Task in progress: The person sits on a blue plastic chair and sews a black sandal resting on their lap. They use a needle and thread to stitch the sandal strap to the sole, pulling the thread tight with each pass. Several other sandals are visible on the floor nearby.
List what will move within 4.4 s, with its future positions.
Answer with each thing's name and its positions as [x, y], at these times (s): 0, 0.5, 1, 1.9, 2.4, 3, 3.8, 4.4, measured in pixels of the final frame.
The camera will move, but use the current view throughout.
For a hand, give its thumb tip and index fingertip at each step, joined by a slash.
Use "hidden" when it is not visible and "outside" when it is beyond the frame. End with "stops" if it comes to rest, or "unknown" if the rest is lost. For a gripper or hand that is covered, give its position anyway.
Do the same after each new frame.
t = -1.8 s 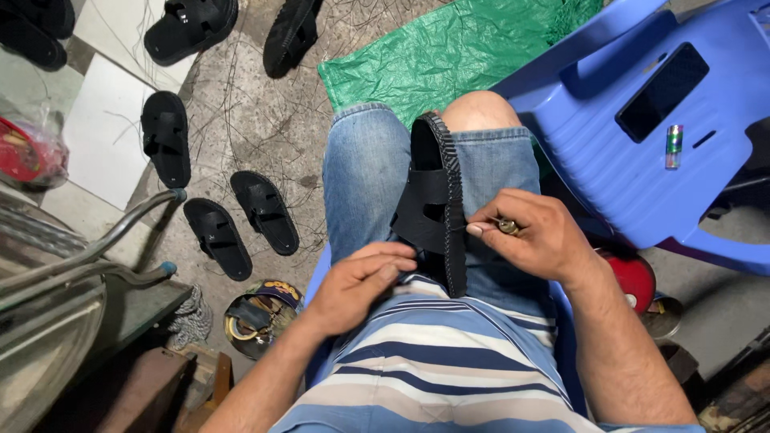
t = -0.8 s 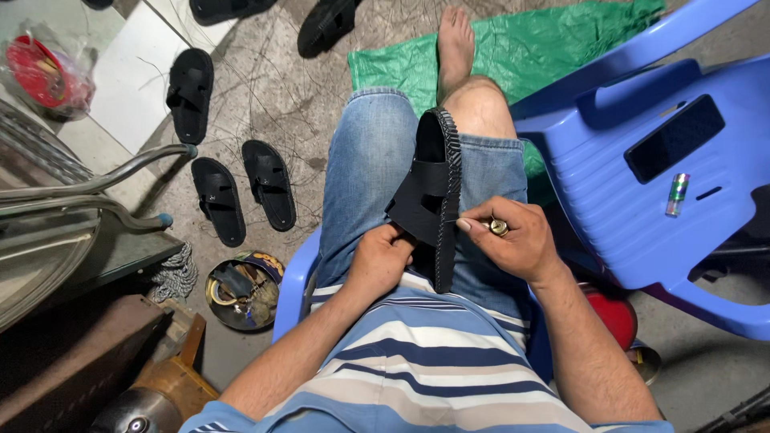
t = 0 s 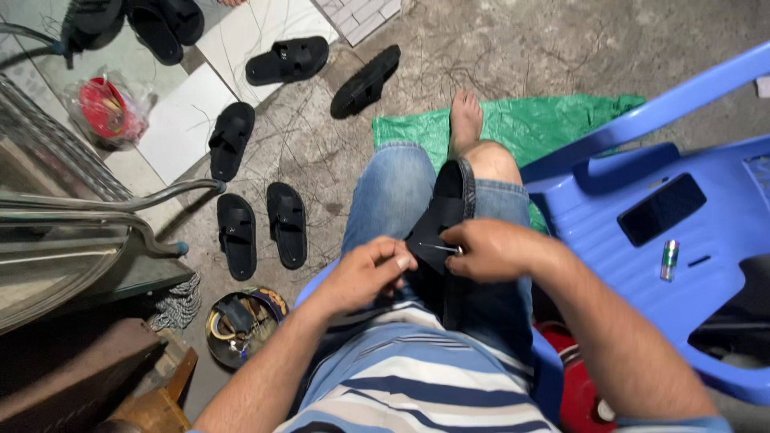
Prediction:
brass-handled stitching awl: [457, 250] [479, 253] [491, 253] [481, 247] [501, 238] [577, 226] [499, 249] [489, 252]
thin black thread: [419, 245] [349, 233] [406, 235] [407, 233] [455, 237] [495, 230] hidden hidden
left hand: [405, 258]/[410, 266] [276, 206]/[269, 208] [395, 240]/[391, 232] [389, 249]/[394, 233] [417, 257]/[424, 240] [191, 193]/[197, 190] [456, 264]/[451, 239] [458, 260]/[461, 236]
right hand: [448, 257]/[456, 255] [458, 255]/[450, 247] [465, 248]/[460, 234] [455, 251]/[447, 241] [469, 240]/[466, 242] [547, 213]/[538, 196] [498, 256]/[487, 233] [498, 262]/[482, 248]

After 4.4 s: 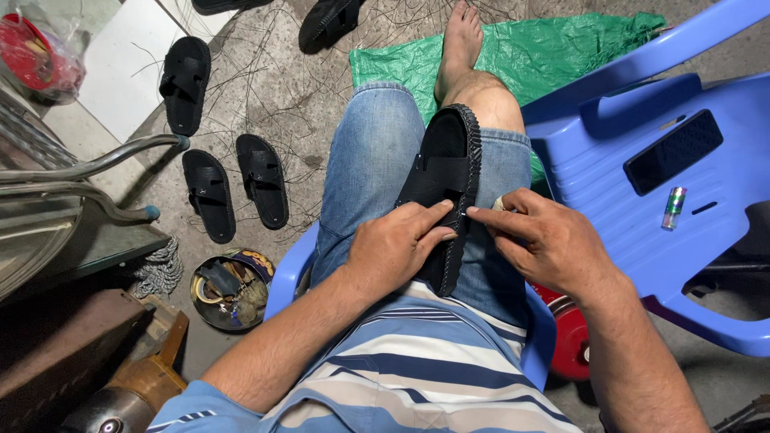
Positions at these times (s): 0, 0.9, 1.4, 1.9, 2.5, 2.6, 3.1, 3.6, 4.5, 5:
black sandal: [445, 192] [443, 193] [446, 189] [445, 189] [439, 178] [439, 177] [439, 188] [454, 191] [446, 193] [443, 193]
brass-handled stitching awl: [484, 220] [486, 219] [485, 215] [483, 214] [475, 205] [474, 204] [467, 213] [468, 212] [465, 217] [461, 216]
left hand: [449, 231]/[451, 202] [452, 244]/[446, 210] [454, 240]/[448, 211] [453, 240]/[448, 213] [455, 228]/[448, 204] [454, 231]/[447, 205] [429, 226]/[433, 219] [441, 249]/[438, 244] [432, 205]/[425, 189] [434, 205]/[424, 194]
right hand: [494, 231]/[476, 215] [499, 234]/[479, 215] [496, 230]/[479, 213] [498, 230]/[476, 211] [483, 212]/[470, 200] [481, 213]/[468, 198] [473, 231]/[460, 212] [474, 232]/[463, 213] [463, 225]/[460, 206] [459, 224]/[457, 204]

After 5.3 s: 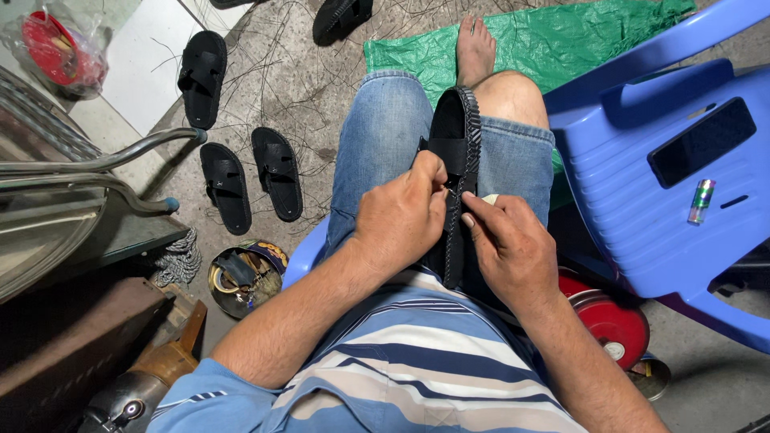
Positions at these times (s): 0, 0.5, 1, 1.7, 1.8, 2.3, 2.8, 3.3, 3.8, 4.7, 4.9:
brass-handled stitching awl: [469, 207] [494, 214] [519, 221] [504, 218] [502, 217] [492, 215] [517, 220] [514, 222] [508, 233] [483, 206] [483, 205]
thin black thread: [449, 190] [440, 197] [433, 203] [444, 210] [440, 205] [436, 212] [476, 209] [470, 209] hidden hidden hidden
left hand: [441, 193]/[438, 179] [435, 209]/[474, 182] [435, 215]/[441, 186] [428, 220]/[431, 191] [416, 211]/[421, 197] [407, 235]/[411, 233] [394, 286]/[409, 297] [439, 211]/[443, 191] [453, 239]/[461, 204] [444, 225]/[439, 198] [448, 221]/[447, 212]
right hand: [468, 213]/[465, 195] [488, 230]/[474, 205] [486, 226]/[487, 198] [476, 221]/[473, 211] [599, 191]/[600, 193] [475, 218]/[476, 202] [490, 218]/[488, 213] [485, 214]/[478, 205] [471, 232]/[468, 234] [495, 218]/[473, 202] [497, 218]/[471, 200]

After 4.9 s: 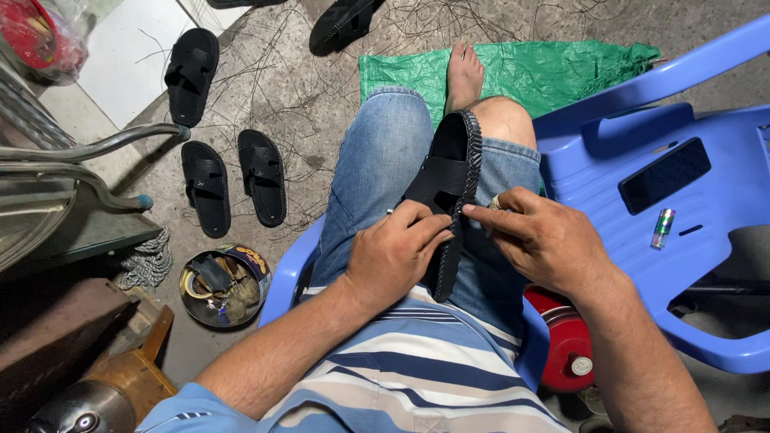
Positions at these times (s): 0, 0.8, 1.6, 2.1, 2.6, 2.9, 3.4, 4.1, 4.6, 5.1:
brass-handled stitching awl: [481, 219] [472, 213] [473, 216] [473, 218] [535, 231] [529, 225] [492, 218] [510, 219] [514, 223] [500, 239]
thin black thread: hidden [445, 207] [454, 208] [453, 207] [469, 213] [479, 216] [446, 215] [480, 214] [475, 215] [460, 213]
left hand: [449, 232]/[449, 224] [432, 224]/[440, 213] [443, 213]/[450, 189] [439, 209]/[445, 184] [451, 212]/[469, 206] [435, 235]/[435, 207] [435, 227]/[431, 206] [423, 248]/[431, 252] [444, 223]/[440, 197] [453, 241]/[465, 215]
right hand: [494, 232]/[470, 214] [482, 231]/[465, 211] [476, 231]/[471, 212] [476, 230]/[469, 212] [550, 254]/[521, 209] [488, 228]/[488, 220] [465, 215]/[463, 202] [482, 213]/[484, 208] [482, 216]/[482, 216] [468, 241]/[467, 236]

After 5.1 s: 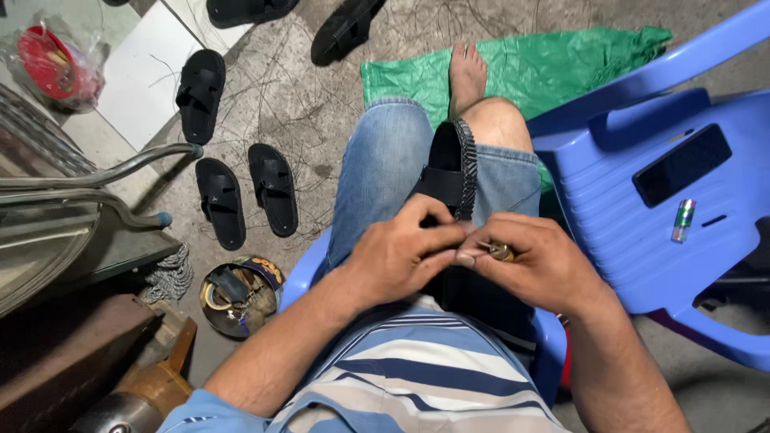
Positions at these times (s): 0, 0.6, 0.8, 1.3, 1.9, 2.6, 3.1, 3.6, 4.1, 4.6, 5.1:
black sandal: [446, 204] [443, 218] [447, 213] [448, 208] [446, 213] [449, 218] [464, 223] [456, 230] [441, 221] [437, 228] [442, 220]
brass-handled stitching awl: [498, 250] [482, 230] [485, 226] [482, 226] [476, 224] [472, 232] [487, 237] [523, 269] [511, 253] [505, 240] [501, 229]
thin black thread: [458, 225] [438, 224] [438, 226] [436, 229] [435, 232] [450, 225] [472, 237] [493, 247] [426, 231] [483, 216] [434, 241]
left hand: [452, 254]/[463, 227] [412, 227]/[400, 203] [452, 242]/[443, 215] [460, 234]/[460, 223] [418, 238]/[415, 233] [439, 228]/[435, 207] [457, 247]/[470, 226] [452, 232]/[469, 216] [400, 236]/[401, 215] [397, 248]/[404, 223] [404, 269]/[407, 267]
right hand: [466, 254]/[464, 249] [499, 246]/[468, 217] [501, 242]/[470, 216] [488, 236]/[470, 213] [486, 237]/[469, 222] [478, 244]/[465, 230] [493, 255]/[481, 232] [535, 288]/[517, 235] [476, 243]/[473, 239] [554, 190]/[555, 194] [479, 222]/[480, 212]

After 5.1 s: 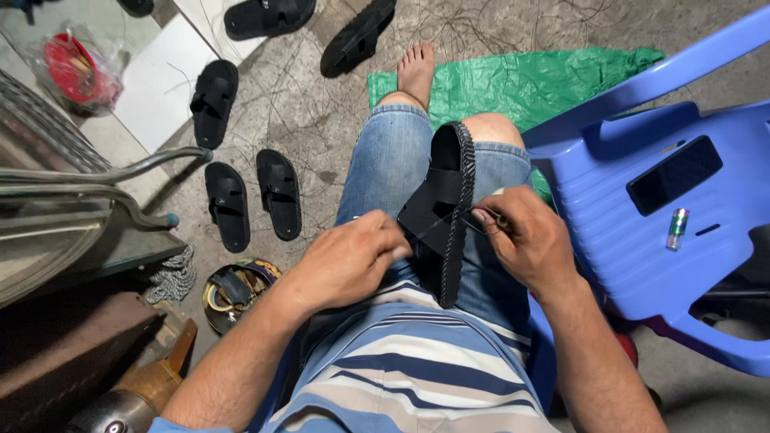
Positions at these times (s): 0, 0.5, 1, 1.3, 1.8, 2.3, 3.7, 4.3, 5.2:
brass-handled stitching awl: [497, 219] [515, 231] [511, 229] [512, 242] [486, 224] [483, 224] [479, 216] [478, 218] [541, 227]
thin black thread: [433, 229] [476, 221] [472, 216] [457, 217] [431, 219] hidden [452, 217] [449, 224] [490, 220]
left hand: [404, 252]/[407, 252] [456, 242]/[445, 205] [439, 221]/[450, 200] [439, 244]/[449, 225] [390, 213]/[389, 196] [457, 227]/[457, 221] [438, 220]/[428, 196] [430, 227]/[428, 205] [446, 212]/[445, 201]
right hand: [477, 213]/[477, 202] [484, 220]/[481, 219] [483, 218]/[480, 219] [486, 246]/[484, 234] [502, 241]/[476, 215] [491, 239]/[473, 211] [484, 229]/[473, 209] [484, 229]/[475, 209] [551, 253]/[529, 210]

